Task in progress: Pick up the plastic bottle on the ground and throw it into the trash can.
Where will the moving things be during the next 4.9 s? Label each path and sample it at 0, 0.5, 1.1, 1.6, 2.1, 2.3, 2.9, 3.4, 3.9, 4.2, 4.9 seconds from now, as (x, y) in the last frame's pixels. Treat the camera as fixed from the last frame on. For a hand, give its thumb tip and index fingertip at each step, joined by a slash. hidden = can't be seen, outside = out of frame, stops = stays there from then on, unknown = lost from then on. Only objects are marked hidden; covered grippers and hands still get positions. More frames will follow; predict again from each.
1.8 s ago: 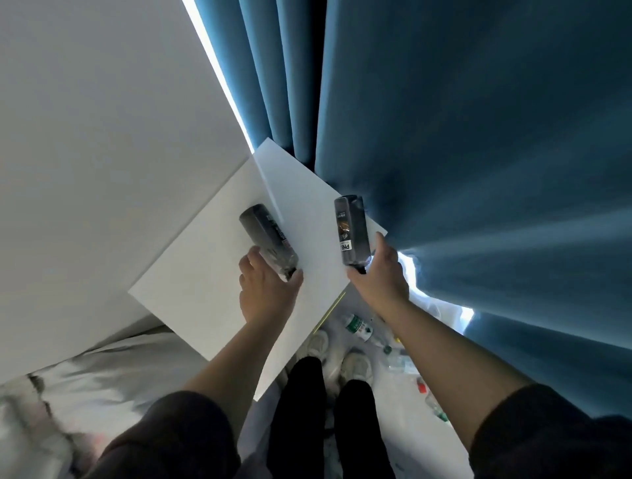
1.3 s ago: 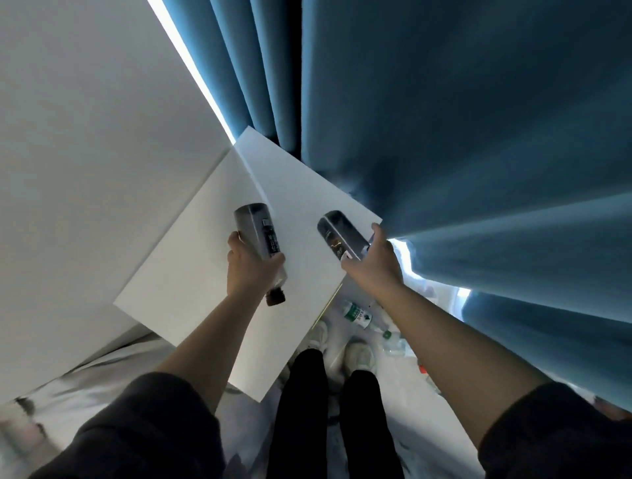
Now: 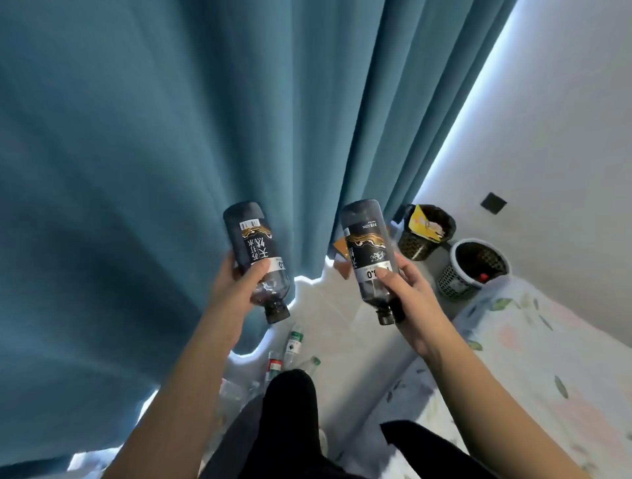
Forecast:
dark plastic bottle with black cap: (257, 259) (391, 216) (511, 171) (507, 197) hidden hidden hidden hidden hidden hidden hidden
dark plastic bottle with black cap: (371, 259) (493, 243) (581, 201) (557, 226) hidden hidden hidden hidden hidden hidden hidden
left hand: (268, 263)/(259, 245) (398, 219)/(392, 209) (518, 171)/(511, 167) (515, 194)/(509, 200) (479, 249)/(473, 243) (472, 259)/(472, 252) (463, 258)/(469, 252) (507, 207)/(509, 182) (485, 210)/(462, 182) (440, 232)/(410, 212) (317, 349)/(289, 338)
right hand: (373, 272)/(376, 255) (499, 247)/(491, 247) (587, 203)/(575, 207) (560, 224)/(555, 229) (491, 258)/(499, 263) (483, 263)/(491, 260) (484, 269)/(488, 261) (523, 229)/(536, 215) (499, 216)/(505, 191) (456, 219)/(449, 191) (338, 314)/(317, 296)

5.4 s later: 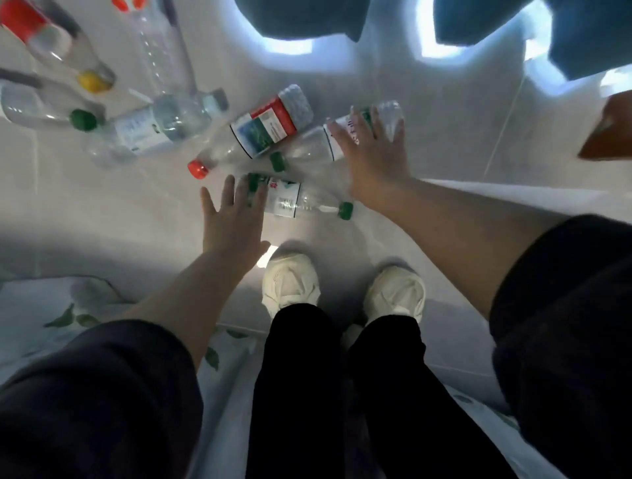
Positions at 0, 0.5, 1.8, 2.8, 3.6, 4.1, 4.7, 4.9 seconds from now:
clear bottle with green cap: (294, 198) (305, 220) outside outside outside outside hidden hidden
clear bottle with green cap: (336, 140) (383, 181) outside outside outside outside hidden hidden
left hand: (270, 240)/(262, 178) (272, 245)/(272, 204) outside outside outside unknown
right hand: (351, 182)/(334, 116) (391, 218)/(408, 174) outside outside outside outside unknown

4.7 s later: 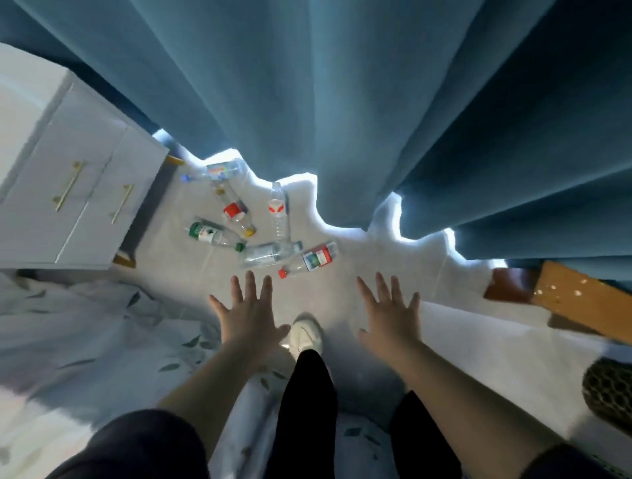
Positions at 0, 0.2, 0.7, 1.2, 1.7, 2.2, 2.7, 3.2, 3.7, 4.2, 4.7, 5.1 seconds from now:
clear bottle with pale blue cap: (270, 254) (270, 254) (270, 254) (270, 254) (259, 268) (55, 167) hidden hidden hidden hidden outside outside
clear bottle with red cap: (310, 260) (310, 260) (310, 260) (310, 260) (314, 268) (175, 125) hidden hidden hidden hidden outside outside
left hand: (293, 320)/(267, 269) (262, 311)/(233, 268) (273, 285)/(251, 256) (275, 271)/(264, 244) (261, 286)/(246, 275) (86, 191)/(52, 171) unknown
right hand: (356, 324)/(360, 273) (330, 314)/(327, 265) (322, 284)/(309, 250) (316, 272)/(301, 247) (317, 278)/(314, 260) (154, 173)/(194, 107) unknown

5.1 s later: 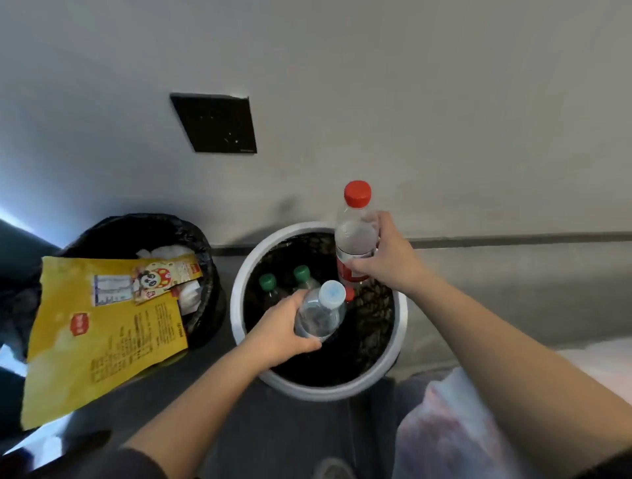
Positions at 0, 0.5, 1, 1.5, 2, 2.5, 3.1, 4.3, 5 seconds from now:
clear bottle with green cap: (274, 294) (274, 294) (274, 294) (274, 294) (274, 294) (286, 335) (294, 352) stops
clear bottle with green cap: (306, 281) (306, 281) (327, 318) (326, 320) (319, 313) (308, 312) (310, 317) (308, 303) (312, 310)
clear bottle with pale blue cap: (320, 313) (344, 357) stops
clear bottle with red cap: (357, 237) (342, 231) (333, 248) (341, 255) (341, 288) (342, 281) (348, 287) (344, 310) (343, 317)
left hand: (327, 345)/(323, 299) (301, 295)/(307, 259) (313, 321)/(324, 298) (316, 317)/(324, 294) (310, 304)/(312, 279) (270, 297)/(286, 273) (302, 299)/(293, 297) (312, 288)/(303, 260) (296, 281)/(288, 270)
right hand: (341, 258)/(361, 223) (330, 254)/(344, 216) (331, 278)/(330, 234) (346, 291)/(329, 251) (339, 293)/(323, 247) (332, 253)/(343, 244) (341, 274)/(346, 257) (347, 305)/(338, 287) (342, 322)/(343, 304)

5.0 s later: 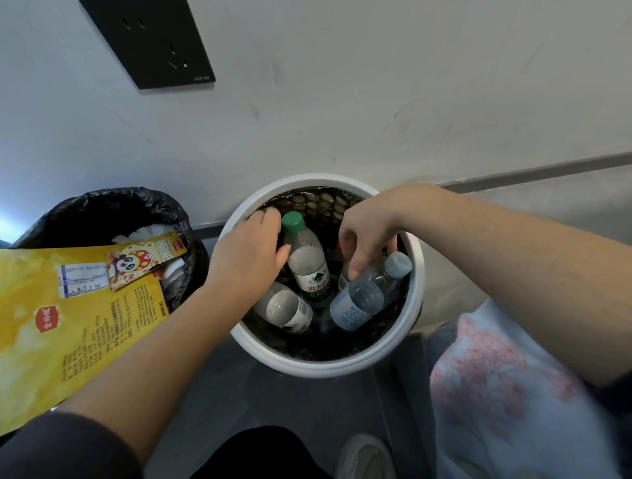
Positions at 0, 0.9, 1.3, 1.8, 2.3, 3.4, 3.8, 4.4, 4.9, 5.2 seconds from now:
clear bottle with red cap: (352, 272) (353, 263) (354, 259) (334, 263) stops
left hand: (290, 237)/(278, 225) (264, 293)/(279, 269) (268, 293)/(273, 244) outside unknown
right hand: (350, 276)/(349, 258) (379, 293)/(348, 273) (355, 273)/(350, 240) (297, 322)/(249, 164) unknown

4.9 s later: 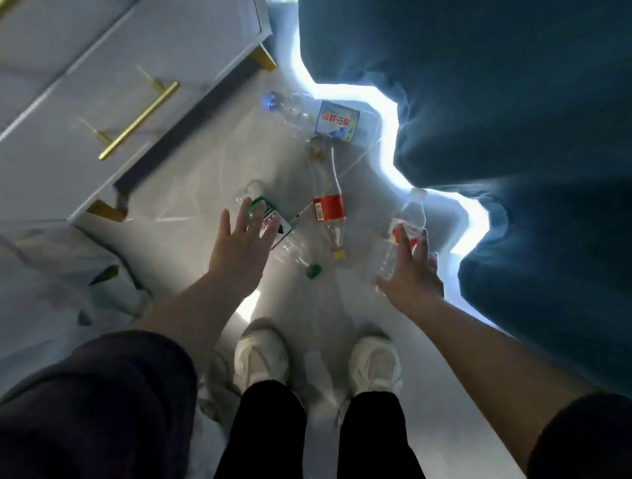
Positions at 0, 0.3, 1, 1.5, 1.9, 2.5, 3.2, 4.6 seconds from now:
green-capped bottle with green and white label: (278, 230) (278, 230) (45, 256) hidden hidden hidden hidden hidden
white-capped bottle with red and white label: (403, 237) (402, 242) (605, 256) hidden hidden hidden hidden hidden
left hand: (260, 262)/(275, 210) (269, 254)/(296, 213) (199, 405)/(18, 111) unknown
right hand: (376, 271)/(401, 224) (382, 242)/(409, 203) unknown

